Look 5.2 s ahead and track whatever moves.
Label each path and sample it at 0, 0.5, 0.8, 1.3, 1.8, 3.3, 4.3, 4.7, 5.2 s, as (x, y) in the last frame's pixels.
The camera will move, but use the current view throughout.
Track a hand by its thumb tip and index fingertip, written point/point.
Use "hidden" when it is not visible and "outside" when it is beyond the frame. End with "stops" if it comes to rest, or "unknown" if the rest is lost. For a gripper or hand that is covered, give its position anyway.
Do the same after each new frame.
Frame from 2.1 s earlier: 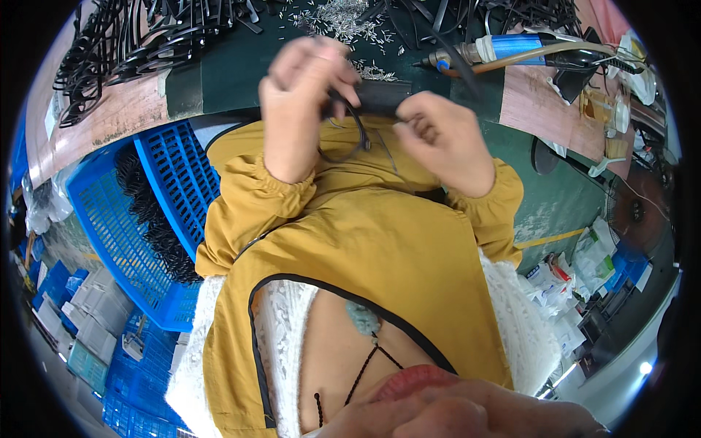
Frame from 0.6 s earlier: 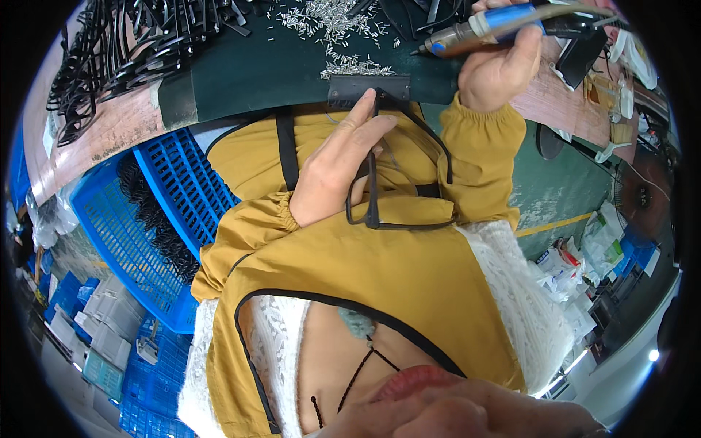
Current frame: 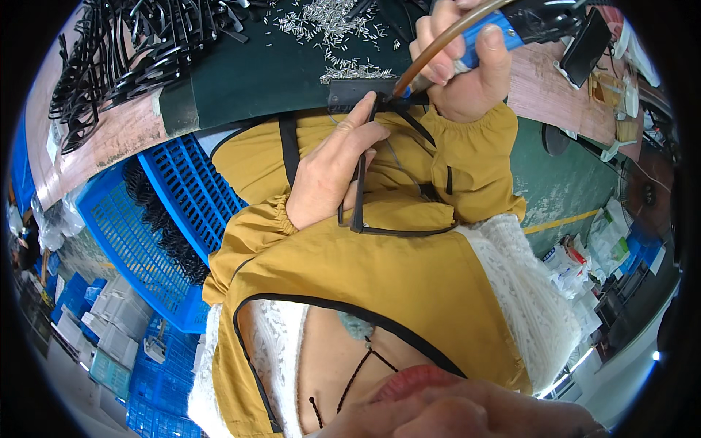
blue and black electric screwdriver: (487, 38) (470, 26) (516, 49) (476, 76) (454, 54) (461, 89) (531, 33) (523, 24) (533, 15)
black eyeglass frame: (361, 164) (360, 166) (340, 167) (360, 165) (352, 165) (362, 165) (118, 84) hidden hidden
black temple arm: (425, 131) (423, 135) (196, 145) (297, 76) (297, 76) (306, 65) hidden hidden hidden
stack of assembled black glasses: (153, 60) (153, 60) (153, 60) (153, 60) (153, 60) (153, 60) (156, 57) hidden (102, 12)
left hand: (367, 150)/(382, 129) (363, 146)/(381, 128) (334, 120)/(363, 123) (363, 128)/(375, 116) (361, 123)/(373, 119) (375, 133)/(387, 126) (135, 79)/(122, 72) unknown
right hand: (497, 18)/outside (474, 3)/outside (543, 22)/outside (475, 65)/(465, 15) (456, 55)/(448, 8) (463, 71)/(455, 15) (533, 19)/(525, 4) (523, 13)/outside (520, 14)/outside

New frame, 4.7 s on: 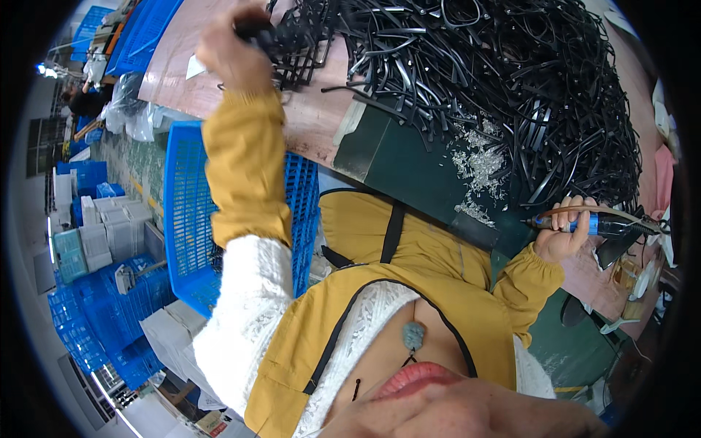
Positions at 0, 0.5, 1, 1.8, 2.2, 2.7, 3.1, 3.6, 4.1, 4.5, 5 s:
stack of assembled black glasses: (279, 35) (325, 9) hidden hidden hidden hidden hidden hidden hidden hidden hidden
black eyeglass frame: hidden hidden hidden hidden hidden (432, 177) (493, 223) (430, 237) (434, 247) (404, 204) (436, 243)
black temple arm: hidden hidden hidden hidden (561, 232) (525, 216) (532, 253) (525, 221) (513, 219) (465, 252) (422, 297)
black temple arm: hidden hidden hidden hidden hidden hidden hidden hidden hidden (445, 134) (524, 209)
left hand: (238, 13)/outside (326, 9)/(310, 24) outside (350, 80)/(359, 84) (408, 77)/(414, 82) (419, 167)/(425, 164) (469, 216)/(463, 228) (443, 246)/(435, 212) (451, 253)/(445, 226) (414, 182)/(428, 178) (446, 208)/(462, 237)
right hand: (586, 211)/(587, 198) (583, 213)/(584, 197) (595, 214)/(597, 192) (576, 203)/(580, 206) (569, 226)/(565, 229) (499, 207)/(496, 206) (510, 235)/(508, 233) (485, 216)/(491, 210) (478, 216)/(481, 213) (461, 150)/(471, 148) (490, 220)/(494, 223)

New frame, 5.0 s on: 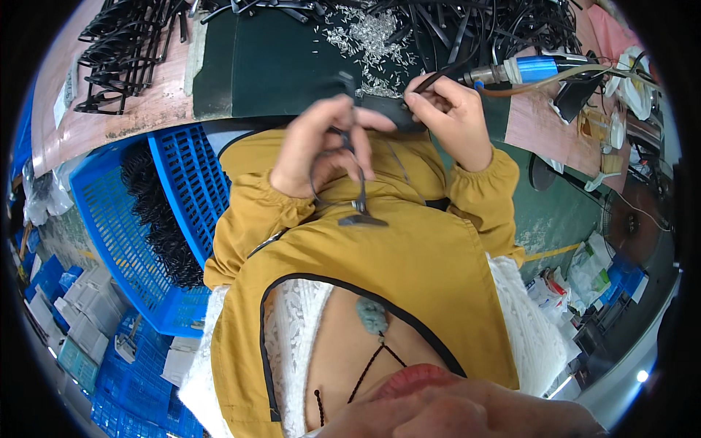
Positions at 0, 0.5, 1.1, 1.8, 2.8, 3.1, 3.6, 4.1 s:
blue and black electric screwdriver: (537, 69) (537, 69) (537, 69) (521, 68) (503, 99) (510, 78) (504, 99) (513, 69)
black eyeglass frame: (348, 148) (368, 162) (373, 168) (349, 131) (387, 175) (387, 175) (384, 175) (374, 176)
black temple arm: (361, 220) (355, 224) (395, 240) (325, 258) (283, 195) (284, 197) (282, 198) (266, 227)
black temple arm: (447, 68) (434, 71) (412, 77) (258, 31) (352, 81) (361, 73) (357, 77) (344, 62)
left hand: (340, 100)/(380, 128) (374, 128)/(406, 149) (382, 135)/(406, 138) (349, 92)/(375, 86) (399, 137)/(414, 139) (398, 138)/(416, 141) (397, 134)/(415, 137) (380, 122)/(413, 137)
right hand: (408, 96)/(415, 98) (402, 80)/(403, 70) (391, 98)/(394, 89) (556, 47)/(531, 20) (512, 104)/(482, 80) (547, 65)/(515, 39) (501, 96)/(491, 68) (533, 46)/(510, 28)

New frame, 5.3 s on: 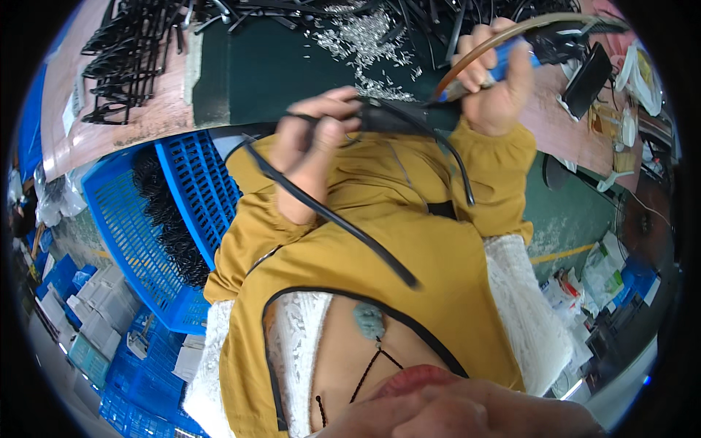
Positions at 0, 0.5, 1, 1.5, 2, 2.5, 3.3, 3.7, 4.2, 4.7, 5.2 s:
blue and black electric screwdriver: (507, 60) (544, 71) (544, 71) (544, 71) (544, 71) (544, 71) (544, 71) (544, 71) (544, 71) (544, 71) (518, 59)
black eyeglass frame: (307, 123) (277, 37) stops
black temple arm: (340, 221) (224, 76) stops
black eyeglass frame: hidden hidden hidden (306, 93) (346, 156) (353, 161) (296, 123) (376, 172) (379, 171) (386, 127) (353, 149)
black temple arm: hidden hidden hidden (560, 143) (454, 84) (438, 83) (295, 116) (383, 177) (389, 180) (403, 139) (363, 153)
black temple arm: hidden hidden hidden hidden hidden hidden (423, 83) (455, 97) (425, 76) (427, 42) (340, 64)
left hand: (329, 118)/(336, 104) (189, 47)/(218, 72) unknown
right hand: (537, 53)/(495, 22) (511, 20)/(518, 10) (505, 13)/(517, 11) (573, 134)/(566, 123) (408, 88)/(404, 83) (399, 95)/(394, 85) (402, 88)/(388, 67) (418, 101)/(419, 94) (402, 97)/(403, 92) (555, 122)/(562, 108) (550, 33)/(526, 8)

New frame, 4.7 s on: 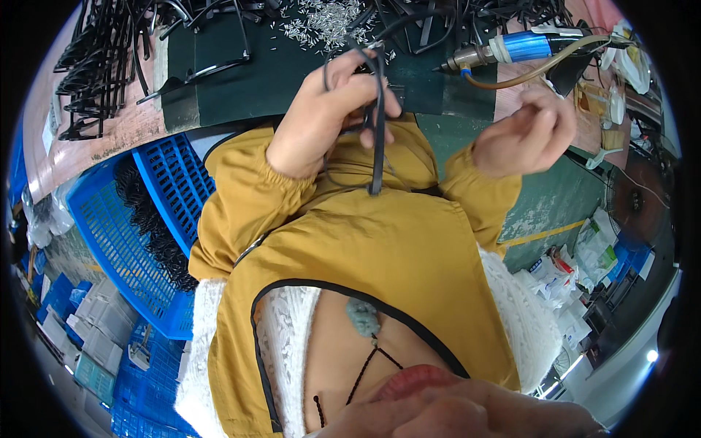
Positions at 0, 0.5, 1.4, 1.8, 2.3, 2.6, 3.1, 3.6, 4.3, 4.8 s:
blue and black electric screwdriver: (526, 46) (498, 37) (512, 39) (515, 39) (504, 45) (486, 80) (502, 73) (501, 64) (447, 85) (500, 62)
black eyeglass frame: (361, 115) (328, 141) (355, 116) (314, 107) (365, 186) (364, 188) (343, 181) (356, 174) stops
black temple arm: (380, 126) (339, 144) (366, 111) (307, 84) (346, 148) (345, 151) (340, 165) (352, 155) stops
black temple arm: (400, 24) (308, 53) (314, 26) (252, 45) (323, 79) (316, 89) (267, 77) (302, 84) (304, 88) (307, 80)
left hand: (376, 83)/(388, 65) (327, 102)/(358, 93) (385, 74)/(388, 75) (331, 59)/(342, 59) (374, 149)/(377, 155) (373, 146)/(376, 141) (340, 130)/(353, 120) (352, 125)/(373, 135) (357, 122)/(378, 125) (361, 122)/(380, 123)
right hand: (541, 101)/(548, 86) (532, 9)/outside (562, 10)/outside (552, 7)/outside (531, 13)/(507, 1) (503, 76)/(481, 40) (528, 67)/(509, 34) (528, 52)/(502, 27) (455, 77)/(434, 43) (521, 49)/(491, 29)

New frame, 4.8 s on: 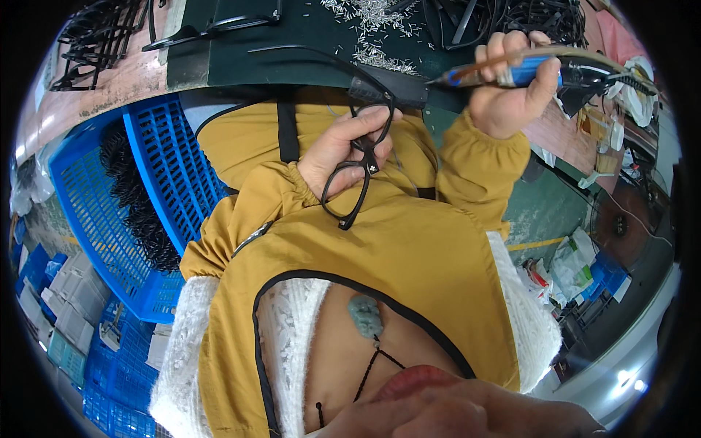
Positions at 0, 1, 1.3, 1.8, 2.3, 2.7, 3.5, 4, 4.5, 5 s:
blue and black electric screwdriver: (531, 72) (547, 67) (547, 67) (547, 67) (530, 66) (498, 74) (538, 52) (534, 43) stops
black eyeglass frame: (367, 160) (371, 161) (371, 161) (375, 163) (374, 163) (375, 164) (374, 191) (369, 181) (345, 101) (344, 101)
black temple arm: (365, 145) (367, 143) (367, 143) (373, 149) (373, 148) (373, 148) (382, 161) (380, 128) (517, 118) (471, 87)
black temple arm: (329, 56) (378, 39) (375, 41) (336, 56) (333, 60) (333, 58) (396, 72) (376, 41) (366, 19) (368, 171)
left hand: (379, 106)/(397, 111) (385, 104)/(397, 115) (385, 104)/(395, 115) (385, 109)/(402, 123) (378, 103)/(398, 111) (381, 105)/(401, 114) (412, 153)/(419, 176) (430, 149)/(431, 171) (380, 58)/(401, 59) (370, 117)/(336, 73)
right hand: (552, 65)/(528, 41) (378, 69)/(381, 61) (375, 65)/(380, 58) (597, 110)/(590, 93) (573, 94)/(537, 31) (551, 106)/(493, 37) (573, 38)/(545, 19) (521, 65)/(511, 55) (538, 116)/(530, 104) (456, 76)/(449, 73)

